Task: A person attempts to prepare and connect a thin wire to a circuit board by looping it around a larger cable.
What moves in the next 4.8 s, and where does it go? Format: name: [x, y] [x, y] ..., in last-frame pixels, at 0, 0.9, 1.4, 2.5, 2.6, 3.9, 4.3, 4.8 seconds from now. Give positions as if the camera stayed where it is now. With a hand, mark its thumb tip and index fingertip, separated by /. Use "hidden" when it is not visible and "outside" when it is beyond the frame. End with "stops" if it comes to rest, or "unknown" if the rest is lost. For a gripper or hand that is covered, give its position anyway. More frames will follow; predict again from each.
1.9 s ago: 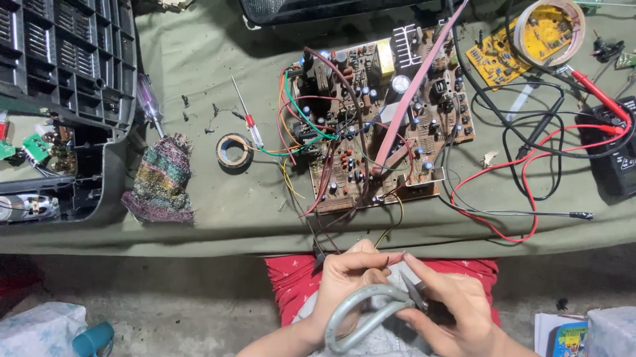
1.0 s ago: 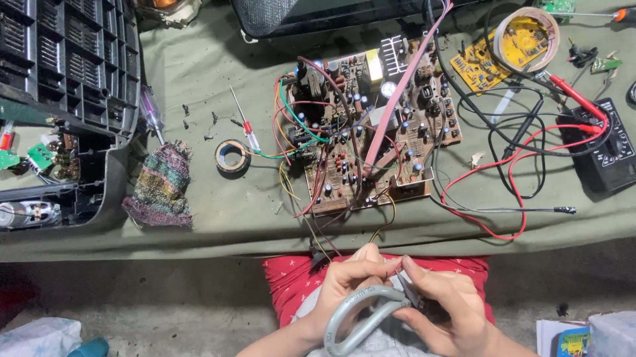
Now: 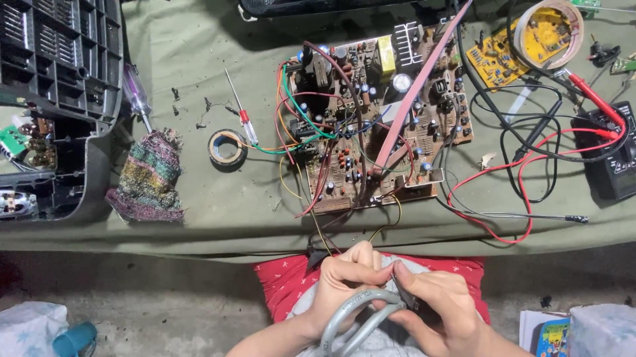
large grey-handled scissors: [389, 303] [392, 299] [389, 303] [387, 302] [388, 303] [385, 288] [396, 301] [394, 300]
thin wire: [384, 279] [387, 271] [385, 276] [385, 281] [386, 281] [382, 266] [382, 260] [388, 273]
left hand: [384, 287]/[391, 280] [392, 301]/[399, 265] [389, 285]/[394, 280] [392, 292]/[392, 278] [394, 292]/[394, 280] [389, 289]/[391, 267] [383, 270]/[394, 258] [392, 287]/[401, 265]
right hand: [390, 317]/[397, 270] [395, 306]/[409, 250] [389, 312]/[399, 257] [390, 309]/[401, 262] [392, 312]/[401, 265] [393, 295]/[399, 263] [398, 307]/[416, 251] [397, 304]/[414, 253]

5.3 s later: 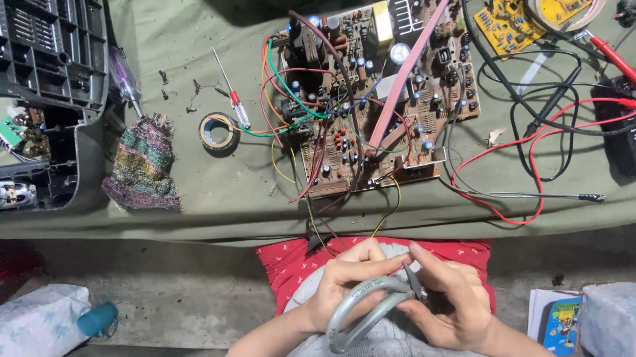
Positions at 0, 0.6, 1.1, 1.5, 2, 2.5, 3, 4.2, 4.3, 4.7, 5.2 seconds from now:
large grey-handled scissors: [396, 293] [391, 292] [389, 294] [386, 294] [388, 295] [387, 296] [388, 296] [392, 291] [392, 298] [389, 285] [395, 274]
thin wire: [390, 267] [387, 261] [387, 267] [385, 267] [387, 267] [385, 270] [385, 272] [388, 267] [389, 273] [388, 264] [371, 256]
left hand: [384, 296]/[405, 265] [383, 273]/[401, 256] [389, 297]/[398, 260] [386, 298]/[398, 262] [386, 299]/[400, 261] [387, 298]/[395, 268] [386, 299]/[393, 271] [387, 291]/[404, 260] [385, 300]/[398, 272] [385, 286]/[392, 257] [379, 275]/[376, 269]
right hand: [399, 299]/[416, 247] [392, 298]/[414, 243] [390, 303]/[409, 248] [391, 302]/[407, 250] [392, 302]/[410, 249] [388, 305]/[404, 255] [389, 307]/[402, 257] [393, 298]/[416, 253] [391, 305]/[413, 264] [392, 291]/[403, 260] [402, 284]/[416, 258]

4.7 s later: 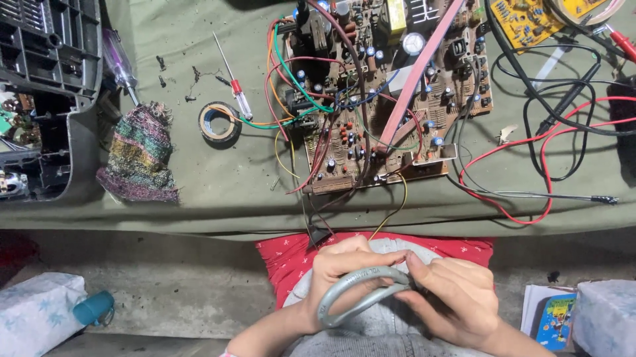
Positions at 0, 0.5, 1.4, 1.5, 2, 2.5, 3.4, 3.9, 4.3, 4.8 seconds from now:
large grey-handled scissors: [394, 284] [400, 271] [451, 287] [450, 285] [453, 284] [451, 285] [455, 277] [455, 269] [454, 270] [450, 261]
thin wire: [393, 262] [375, 254] [389, 249] [390, 249] [391, 249] [392, 246] [397, 248] [401, 249] [401, 251] [393, 241]
left hand: [390, 285]/[398, 255] [384, 273]/[380, 267] [384, 258]/[382, 264] [388, 262]/[381, 266] [388, 256]/[383, 264] [388, 255]/[384, 262] [383, 248]/[388, 275] [392, 249]/[393, 272] [395, 260]/[397, 279] [385, 247]/[385, 265]
right hand: [397, 289]/[408, 258] [406, 281]/[421, 256] [459, 300]/[412, 251] [457, 296]/[413, 252] [463, 292]/[411, 256] [457, 297]/[411, 253] [466, 282]/[415, 250] [464, 259]/[408, 259] [467, 265]/[413, 252] [459, 253]/[409, 245]

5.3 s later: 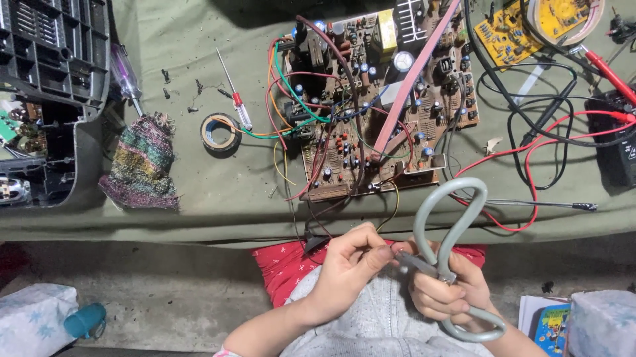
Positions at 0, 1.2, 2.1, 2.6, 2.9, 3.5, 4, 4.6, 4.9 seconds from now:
large grey-handled scissors: [443, 262] [459, 278] [454, 282] [409, 287] [404, 288] [407, 286] [406, 287] [404, 287] [416, 272]
left hand: [388, 252]/[387, 262] [405, 270]/[390, 242] [399, 257]/[405, 247] [389, 254]/[397, 245] [385, 253]/[394, 247] [388, 258]/[397, 252] [390, 258]/[389, 259] [393, 278]/[392, 261] [387, 266]/[384, 266]
right hand: [442, 248]/[399, 250] [472, 277]/[411, 248] [461, 293]/[419, 239] [413, 296]/[415, 237] [408, 296]/[411, 240] [409, 295]/[410, 235] [407, 298]/[406, 240] [406, 296]/[408, 248] [421, 284]/[429, 236]

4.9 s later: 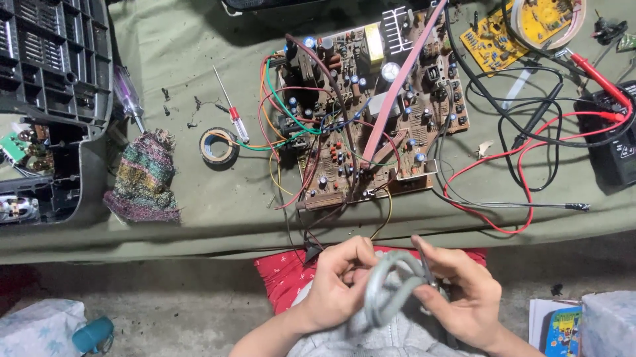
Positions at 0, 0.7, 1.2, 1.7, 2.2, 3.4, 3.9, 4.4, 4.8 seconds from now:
large grey-handled scissors: [410, 281] [401, 298] [399, 305] [442, 302] [392, 303] [392, 298] [393, 302] [395, 303] [396, 307]
thin wire: [376, 263] [384, 262] [387, 281] [382, 270] [384, 273] [386, 273] [387, 273] [388, 277] [390, 283]
left hand: [380, 274]/[377, 275] [384, 269]/[379, 271] [391, 302]/[384, 287] [380, 281]/[375, 282] [384, 286]/[383, 277] [378, 291]/[385, 275] [386, 293]/[386, 276] [384, 298]/[388, 276] [387, 297]/[391, 288]
right hand: [416, 292]/[422, 244] [407, 309]/[401, 260] [400, 320]/[400, 269] [429, 300]/[397, 245] [395, 322]/[387, 261] [395, 317]/[390, 259] [393, 318]/[389, 254] [392, 325]/[391, 262] [392, 327]/[396, 270]

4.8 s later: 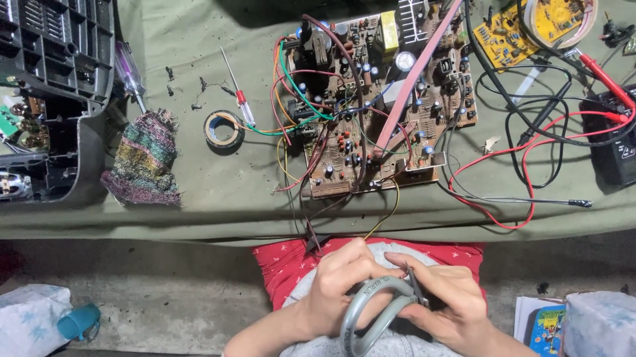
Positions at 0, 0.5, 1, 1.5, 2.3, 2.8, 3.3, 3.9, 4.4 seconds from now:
large grey-handled scissors: [400, 298] [401, 307] [493, 298] [465, 310] [465, 292] [457, 287] [446, 280] [434, 286] [448, 275]
thin wire: [396, 275] [396, 285] [378, 272] [402, 272] [408, 266] [391, 253] [379, 253] [379, 257] [387, 254]
left hand: [392, 288]/[397, 279] [398, 300]/[396, 289] [375, 281]/[375, 283] [393, 282]/[390, 276] [400, 274]/[400, 268] [391, 267]/[380, 250] [374, 270]/[399, 260] [377, 271]/[384, 265] [374, 259]/[381, 272]
right hand: [396, 318]/[401, 262] [395, 324]/[400, 269] [475, 279]/[463, 227] [440, 283]/[413, 267] [445, 278]/[417, 256] [453, 282]/[405, 266] [442, 281]/[403, 261] [423, 282]/[396, 269] [445, 260]/[396, 254]

